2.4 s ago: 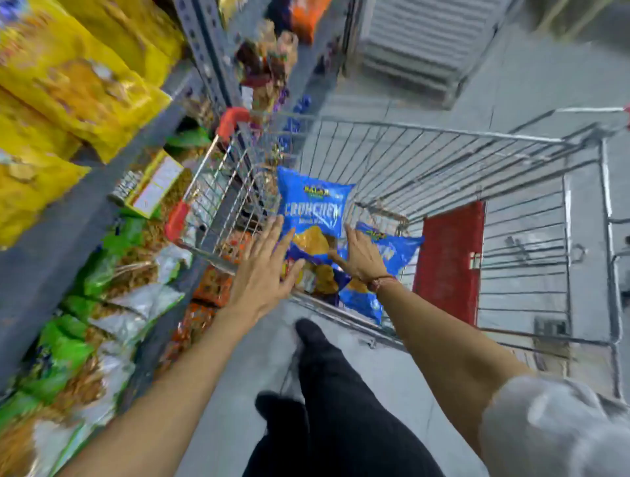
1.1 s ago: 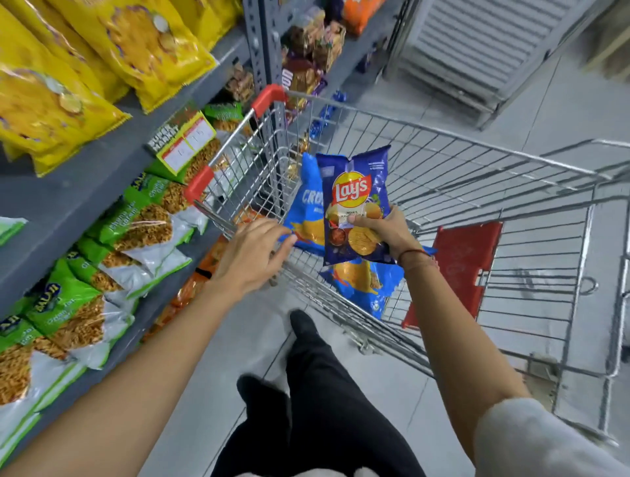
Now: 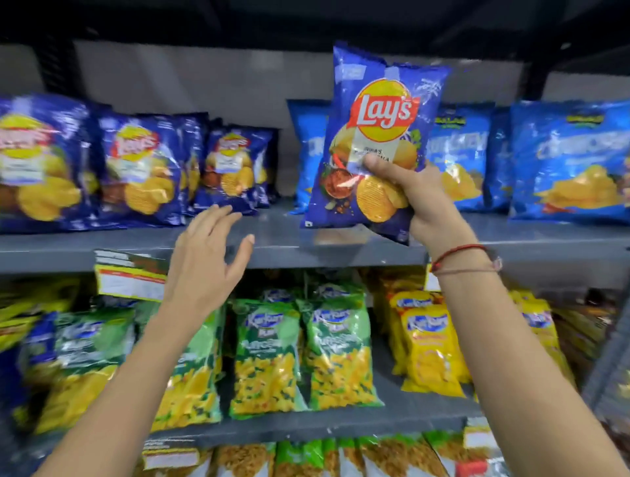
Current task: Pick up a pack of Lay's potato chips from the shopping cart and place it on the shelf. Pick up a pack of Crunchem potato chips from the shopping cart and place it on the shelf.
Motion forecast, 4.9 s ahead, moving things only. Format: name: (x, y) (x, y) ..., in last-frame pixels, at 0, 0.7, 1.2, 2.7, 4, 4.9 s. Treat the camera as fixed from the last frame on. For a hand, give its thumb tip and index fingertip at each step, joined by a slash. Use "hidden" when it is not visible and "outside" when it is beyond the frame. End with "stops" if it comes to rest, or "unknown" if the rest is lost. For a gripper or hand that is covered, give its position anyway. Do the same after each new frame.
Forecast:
dark blue Lay's chips pack: (375, 146) (223, 166) (226, 174) hidden hidden (292, 172)
blue Crunchem chips pack: hidden hidden hidden outside outside (544, 149)
left hand: (251, 236)/(238, 218) (208, 254)/(202, 246) (206, 252)/(201, 243) outside outside (534, 170)/(489, 163)
right hand: (362, 162)/(367, 151) (216, 176)/(229, 166) (213, 177)/(242, 177) outside outside (596, 124)/(583, 145)

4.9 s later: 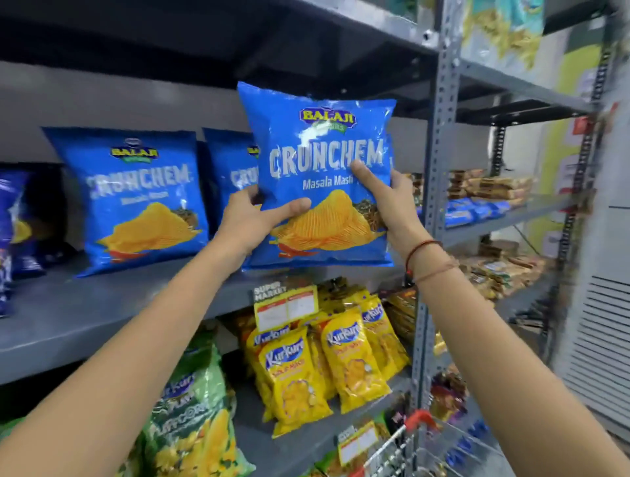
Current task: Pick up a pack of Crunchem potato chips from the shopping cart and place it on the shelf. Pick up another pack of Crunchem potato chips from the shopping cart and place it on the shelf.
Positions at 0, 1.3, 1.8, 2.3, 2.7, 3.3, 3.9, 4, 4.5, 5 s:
blue Crunchem chips pack: (320, 179) (277, 194) stops
blue Crunchem chips pack: outside outside outside outside outside outside outside (495, 449) (415, 266) (244, 182)
left hand: (314, 199)/(288, 192) (365, 276)/(354, 250) outside outside outside outside outside/(485, 473) (488, 455)/(466, 433) (396, 288)/(378, 253) (219, 197)/(201, 174)
right hand: (351, 156)/(355, 171) (402, 266)/(409, 261) outside outside outside outside outside (520, 464)/(522, 448) (447, 273)/(444, 251) (264, 174)/(277, 158)

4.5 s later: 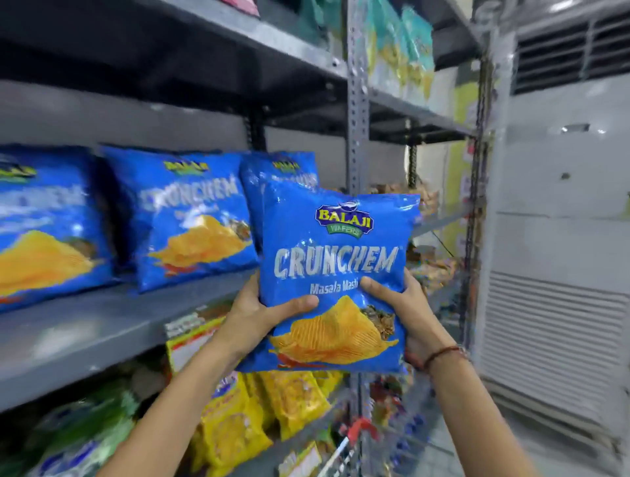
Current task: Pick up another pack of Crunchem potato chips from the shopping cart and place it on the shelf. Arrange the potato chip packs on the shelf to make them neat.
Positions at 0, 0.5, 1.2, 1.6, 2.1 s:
blue Crunchem chips pack: (335, 280) (142, 203) (30, 250) (18, 256) (39, 254)
left hand: (312, 308)/(297, 272) (99, 225)/(81, 197) outside outside outside
right hand: (360, 287)/(359, 264) (161, 196)/(183, 177) (56, 223)/(109, 201) (47, 212)/(75, 183) outside

